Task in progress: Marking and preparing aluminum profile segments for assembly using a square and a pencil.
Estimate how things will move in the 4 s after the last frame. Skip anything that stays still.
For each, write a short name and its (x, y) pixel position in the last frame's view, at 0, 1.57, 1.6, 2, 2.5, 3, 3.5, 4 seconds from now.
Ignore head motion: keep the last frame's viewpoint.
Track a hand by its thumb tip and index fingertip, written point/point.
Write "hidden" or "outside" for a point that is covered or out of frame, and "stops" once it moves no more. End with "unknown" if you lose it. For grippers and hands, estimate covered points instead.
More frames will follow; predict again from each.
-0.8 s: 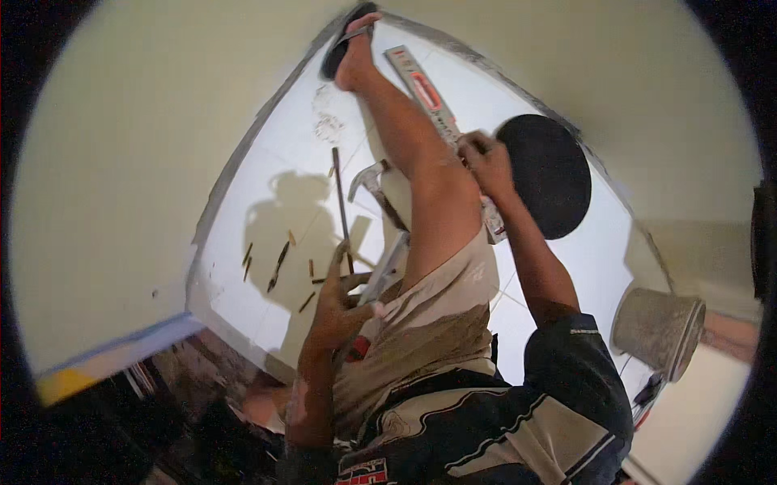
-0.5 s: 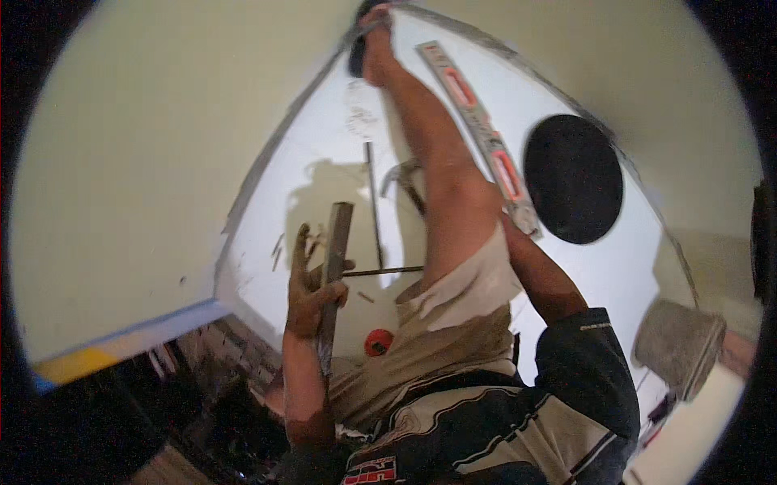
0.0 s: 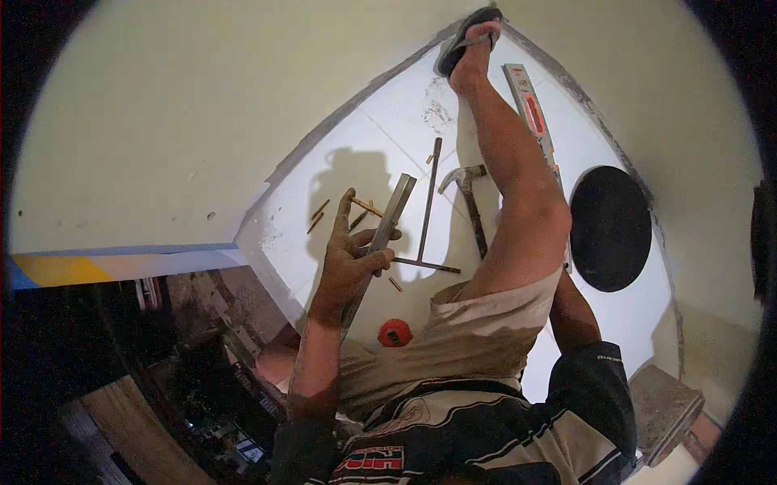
small brass nut: hidden (425, 201) (420, 199) (402, 196) (398, 194) (404, 197) hidden hidden
left hand: (390, 255)/(344, 199) (388, 235)/(367, 183) stops
right hand: (475, 26)/(462, 26) (441, 206)/(444, 200) (429, 205)/(431, 200) (408, 201)/(412, 199) (402, 197)/(407, 195) (411, 204)/(414, 201) stops

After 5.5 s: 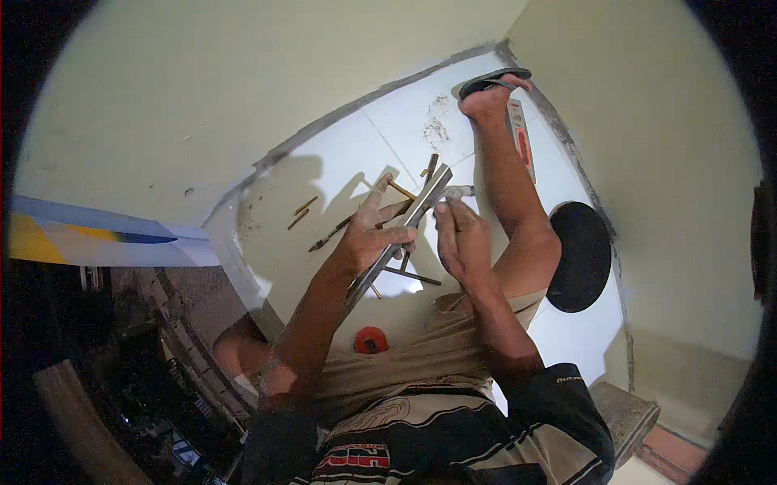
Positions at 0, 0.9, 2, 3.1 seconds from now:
long metal profile with bolts: (373, 269) (372, 269) (368, 285) (308, 362)
left hand: (413, 233)/(386, 184) (411, 232)/(384, 183) (421, 231)/(385, 176) (242, 414)/(248, 396)
right hand: (433, 214)/(439, 213) (428, 208)/(433, 215) (435, 210)/(440, 199) (408, 259)/(406, 250)

